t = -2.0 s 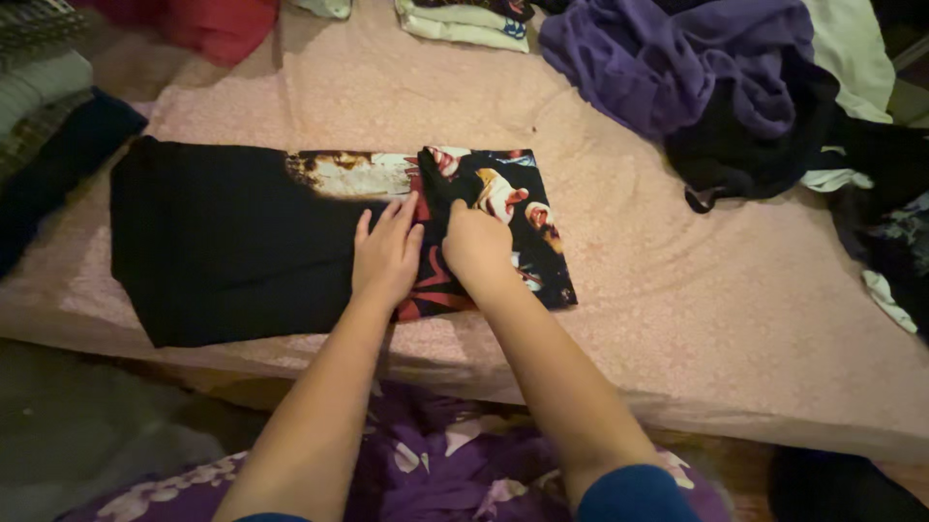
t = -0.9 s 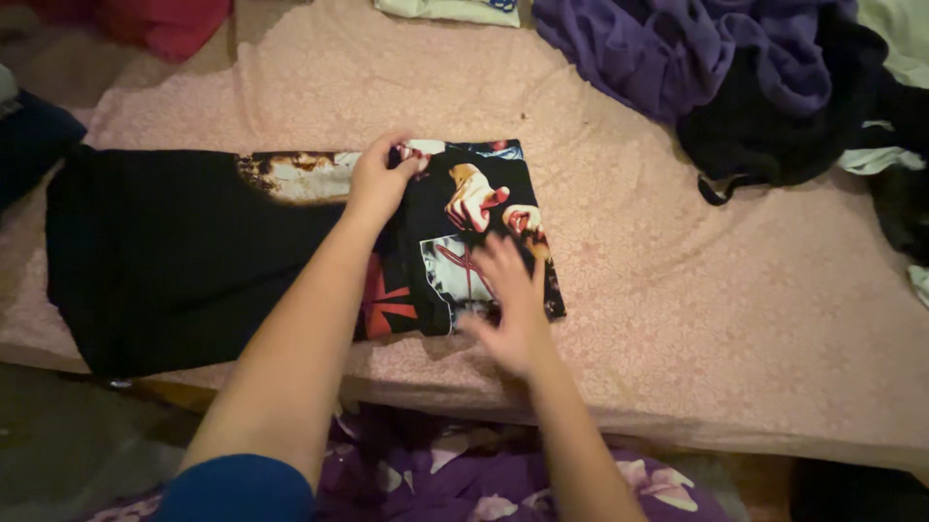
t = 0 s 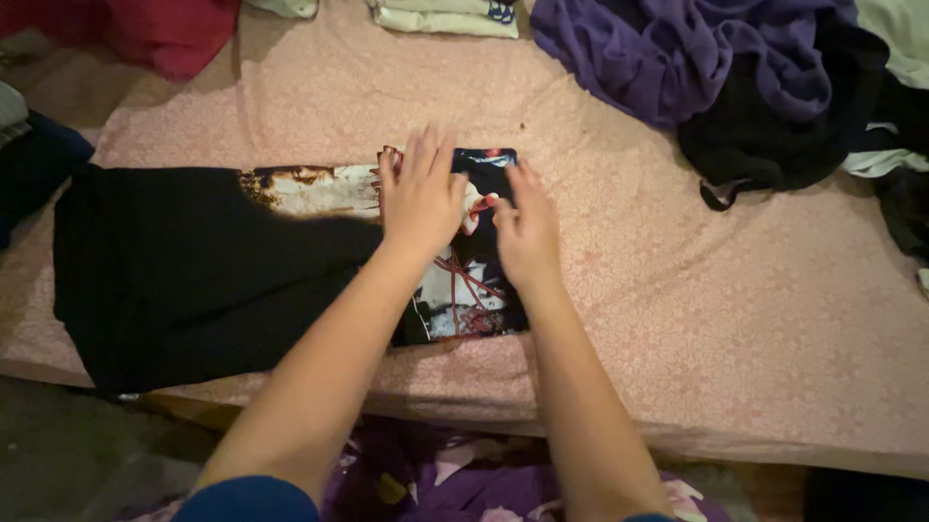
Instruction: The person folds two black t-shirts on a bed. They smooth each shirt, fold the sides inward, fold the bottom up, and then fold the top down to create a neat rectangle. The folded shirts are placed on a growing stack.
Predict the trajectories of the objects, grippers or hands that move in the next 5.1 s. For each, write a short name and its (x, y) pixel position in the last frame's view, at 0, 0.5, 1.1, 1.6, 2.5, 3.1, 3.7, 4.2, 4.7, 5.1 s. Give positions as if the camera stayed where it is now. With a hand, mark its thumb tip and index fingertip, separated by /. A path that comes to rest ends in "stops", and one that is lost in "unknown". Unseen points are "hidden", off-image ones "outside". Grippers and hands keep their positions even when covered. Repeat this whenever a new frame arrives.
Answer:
black t-shirt with faces print: (298, 268) (299, 264) (300, 262) (314, 246) (327, 260) (314, 262) (309, 261) (329, 259) (326, 253) (338, 248)
left hand: (453, 186)/(435, 145) (449, 207)/(424, 168) (445, 204)/(425, 163) (297, 244)/(266, 203) (172, 175)/(158, 149) (118, 164)/(102, 146) (211, 231)/(159, 191) (451, 298)/(445, 269) (429, 224)/(406, 179) (321, 217)/(285, 178)
right hand: (489, 220)/(501, 189) (479, 217)/(494, 181) (460, 177)/(485, 141) (528, 248)/(546, 244) (428, 190)/(427, 176) (378, 164)/(379, 158) (460, 337)/(460, 294) (492, 319)/(474, 294) (581, 271)/(587, 254) (529, 296)/(549, 274)

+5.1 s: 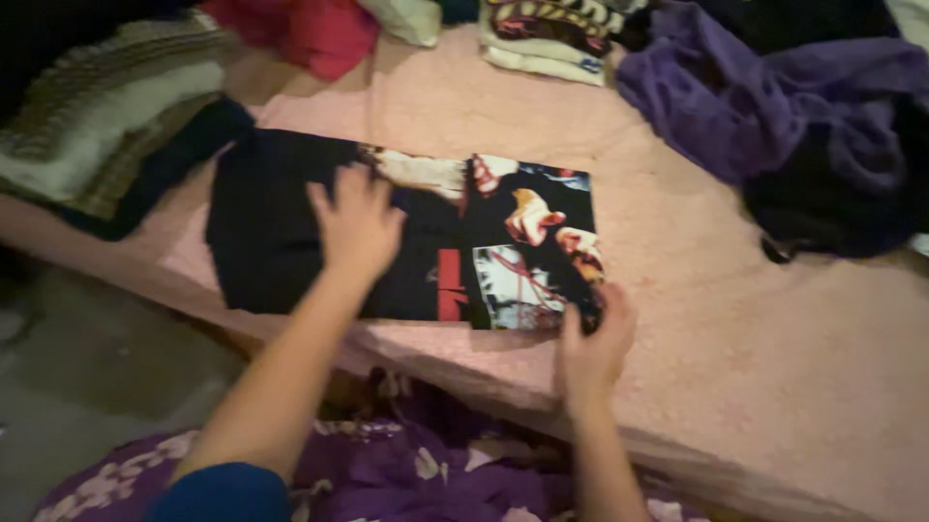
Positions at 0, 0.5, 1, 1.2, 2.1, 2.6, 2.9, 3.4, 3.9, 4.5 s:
black t-shirt with faces print: (406, 239) (401, 244) (435, 259) (494, 254) (465, 289) (455, 290) (452, 284) (452, 290) (458, 300) (449, 305)
left hand: (396, 217)/(376, 181) (254, 158)/(233, 151) (345, 131)/(352, 112) (521, 137)/(522, 111) (385, 282)/(368, 278) (365, 301)/(363, 298) (373, 307)/(364, 307) (363, 323)/(365, 324) (366, 324)/(361, 319) (363, 258)/(342, 245)
right hand: (562, 309)/(582, 292) (268, 313)/(242, 274) (383, 297)/(385, 292) (522, 319)/(505, 307) (554, 265)/(559, 262) (571, 304)/(550, 309) (559, 312)/(556, 316) (567, 323)/(549, 327) (575, 339)/(562, 343) (556, 291)/(579, 268)

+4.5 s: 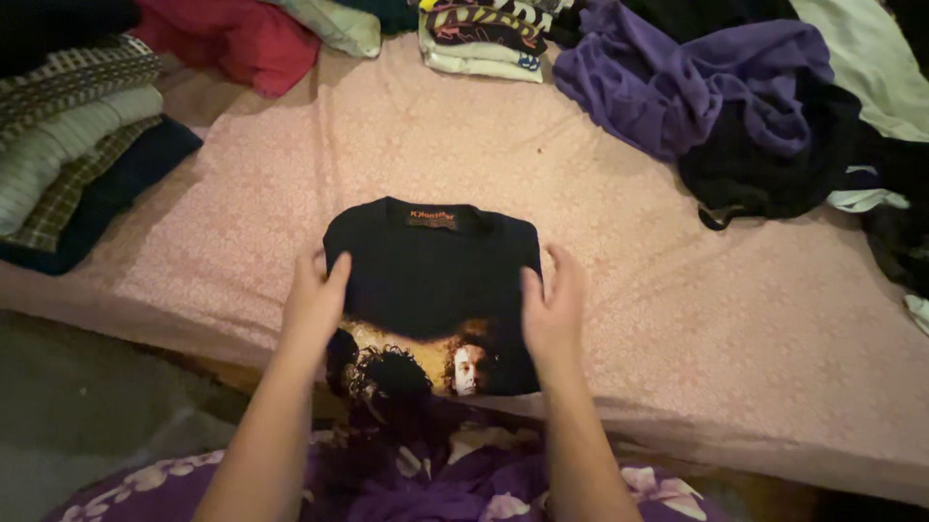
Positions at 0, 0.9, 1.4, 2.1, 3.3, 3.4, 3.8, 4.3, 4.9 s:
left hand: (343, 262)/(320, 252) (393, 256)/(369, 206) (422, 286)/(406, 247) (376, 244)/(359, 211) (397, 261)/(399, 249) (396, 264)/(399, 251) (394, 264)/(399, 251) (393, 263)/(397, 249) (392, 258)/(392, 239)
right hand: (529, 275)/(548, 253) (495, 267)/(508, 234) (495, 223)/(500, 226) (447, 286)/(464, 253) (479, 227)/(479, 226) (484, 237)/(474, 233) (511, 240)/(491, 239) (503, 236)/(488, 233) (501, 227)/(507, 211)

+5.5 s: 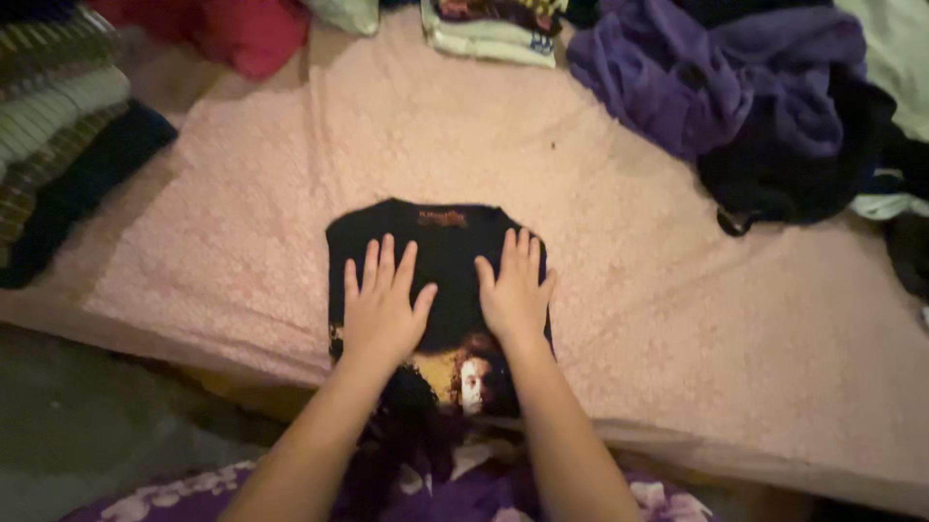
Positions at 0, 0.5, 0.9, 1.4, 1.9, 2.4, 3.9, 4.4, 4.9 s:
black t-shirt with faces print: (441, 310) (433, 259) (444, 292) (466, 200) outside outside stops
left hand: (429, 288)/(407, 244) (402, 234)/(363, 191) (376, 308)/(357, 287) (403, 231)/(397, 182) outside (464, 39)/outside (456, 19)/outside (465, 147)/(454, 115) (463, 275)/(448, 235)
right hand: (476, 261)/(513, 230) (492, 230)/(533, 202) (542, 323)/(543, 317) (582, 241)/(593, 190) outside (514, 82)/(521, 68) (466, 143)/(480, 120) (456, 195)/(481, 164) (583, 314)/(610, 282)

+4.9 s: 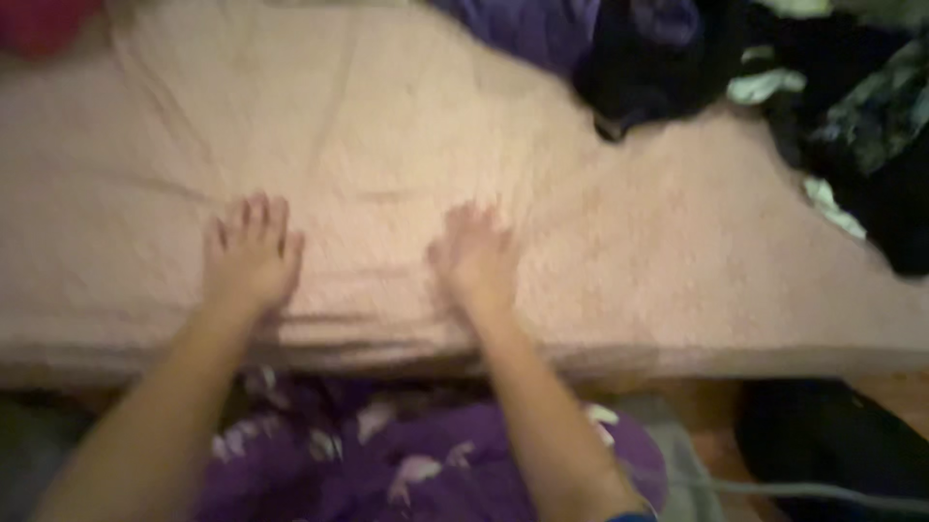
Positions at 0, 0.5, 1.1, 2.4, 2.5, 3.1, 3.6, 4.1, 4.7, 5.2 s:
black t-shirt with grey skeleton print: (874, 123) (874, 123) (874, 123) (714, 103) (703, 110) (533, 164) (535, 160) (529, 220) (408, 308) (322, 288)
left hand: (299, 237)/(276, 199) (561, 279)/(557, 231) (696, 174)/(687, 137) (590, 119)/(586, 94) (596, 140)/(597, 96) (447, 51)/(415, 2) (507, 100)/(480, 86) (359, 196)/(347, 172) (435, 221)/(443, 172) outside
right hand: (438, 250)/(462, 212) (700, 220)/(733, 205) (795, 136)/(858, 115) (631, 164)/(604, 151) (662, 123)/(637, 110) (727, 98)/(762, 70) (643, 115)/(659, 91) (611, 167)/(634, 155) (432, 266)/(432, 241) (544, 176)/(547, 163)

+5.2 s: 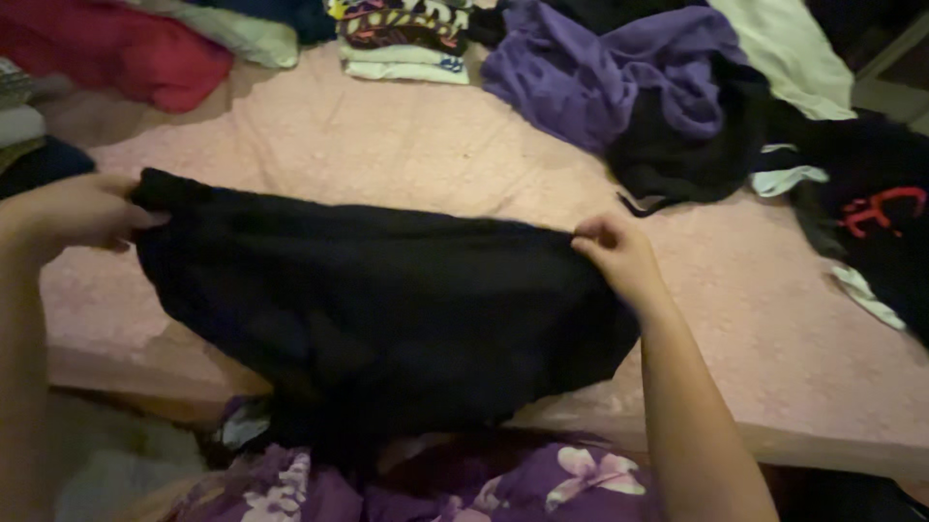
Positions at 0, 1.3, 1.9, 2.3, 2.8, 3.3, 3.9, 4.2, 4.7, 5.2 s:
black t-shirt with grey skeleton print: (392, 312) (371, 304) (385, 316) (337, 320) (378, 327) (389, 329) (389, 321) (392, 316) (399, 263) hidden
left hand: (174, 210)/(183, 200) (208, 211)/(172, 186) (41, 241)/(54, 231) (62, 288)/(70, 270) (370, 244)/(373, 212) (307, 193)/(302, 183) (325, 211)/(314, 174) (305, 214)/(303, 194) (176, 31)/(172, 27) unknown
right hand: (577, 244)/(580, 235) (543, 253)/(555, 246) (614, 198)/(619, 196) (655, 205)/(659, 207) (391, 243)/(400, 206) (502, 210)/(508, 202) (479, 215)/(495, 187) (499, 223)/(510, 202) (613, 124)/(612, 115) outside

